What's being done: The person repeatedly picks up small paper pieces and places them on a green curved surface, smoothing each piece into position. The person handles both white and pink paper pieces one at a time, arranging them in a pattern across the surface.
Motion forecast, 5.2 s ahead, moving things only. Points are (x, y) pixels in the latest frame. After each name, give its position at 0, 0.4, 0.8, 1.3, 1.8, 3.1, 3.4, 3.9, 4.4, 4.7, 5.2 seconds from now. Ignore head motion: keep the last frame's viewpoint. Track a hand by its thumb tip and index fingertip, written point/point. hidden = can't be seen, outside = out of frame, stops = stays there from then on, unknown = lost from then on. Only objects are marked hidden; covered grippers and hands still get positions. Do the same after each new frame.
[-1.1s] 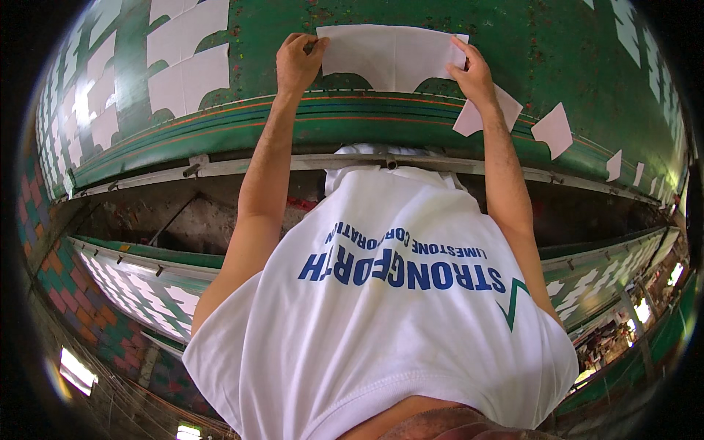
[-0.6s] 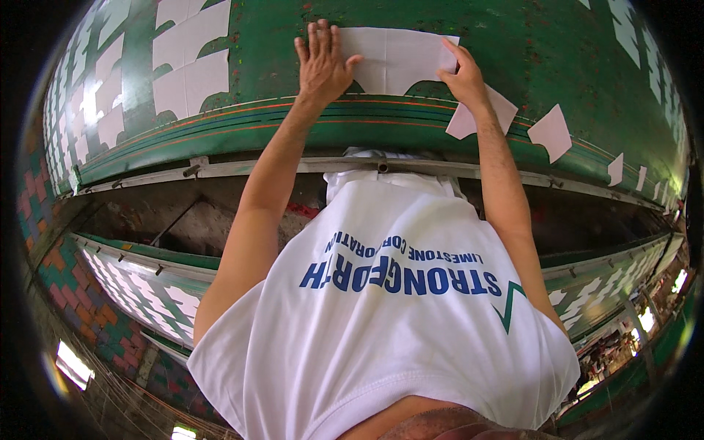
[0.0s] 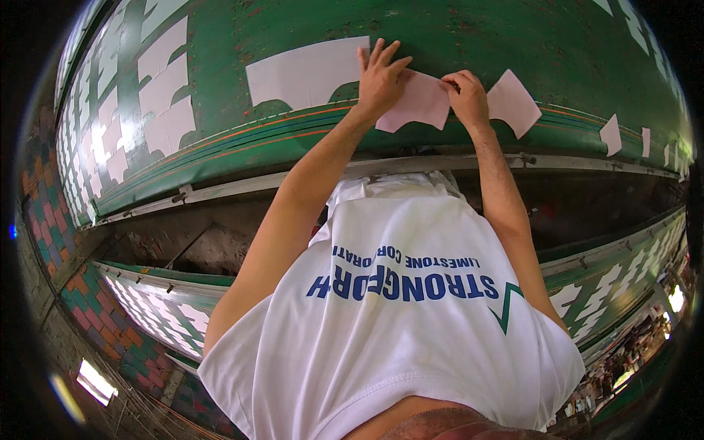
pale pink cutout piece with two arched notches: (418, 100) (417, 99) (418, 100) (462, 79) (308, 40) (296, 25) (295, 17) stops
pale pink cutout piece with two arched notches: hidden hidden hidden hidden (388, 96) (388, 96) (384, 87) (357, 75) (294, 36) outside outside
left hand: (406, 75)/(410, 60) (394, 69)/(397, 67) (402, 72)/(394, 71) (440, 109)/(438, 83) (263, 53)/(265, 50) (392, 45)/(385, 14) (417, 120)/(418, 94) (388, 100)/(367, 81) (248, 26)/(242, 23) (244, 10)/(240, 7) outside
right hand: (443, 82)/(444, 78) (441, 84)/(443, 81) (442, 98)/(442, 97) (494, 61)/(485, 56) (385, 27)/(383, 13) (434, 70)/(435, 62) (438, 95)/(443, 86) (383, 74)/(377, 70) (360, 53)/(351, 53) outside outside

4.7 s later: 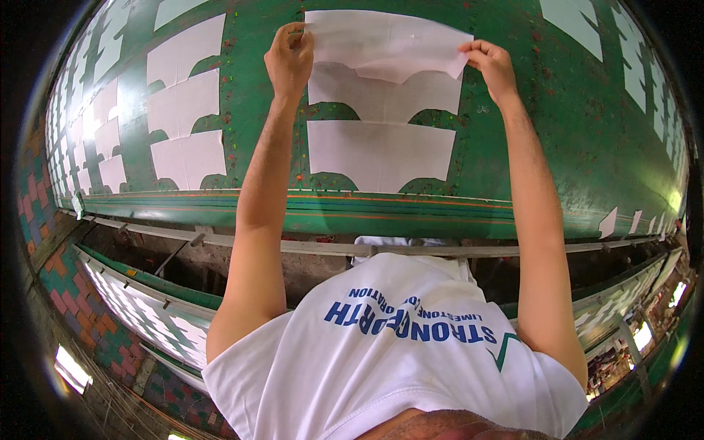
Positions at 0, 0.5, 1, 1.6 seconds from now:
pale pink cutout piece with two arched notches: (387, 45) (389, 27) (385, 20) (385, 15)
left hand: (309, 33)/(303, 26) (316, 14)/(318, 4) (442, 32)/outside (445, 58)/(435, 28)
right hand: (467, 51)/(457, 46) (454, 32)/(458, 13) (455, 32)/(461, 10) (537, 162)/(540, 149)

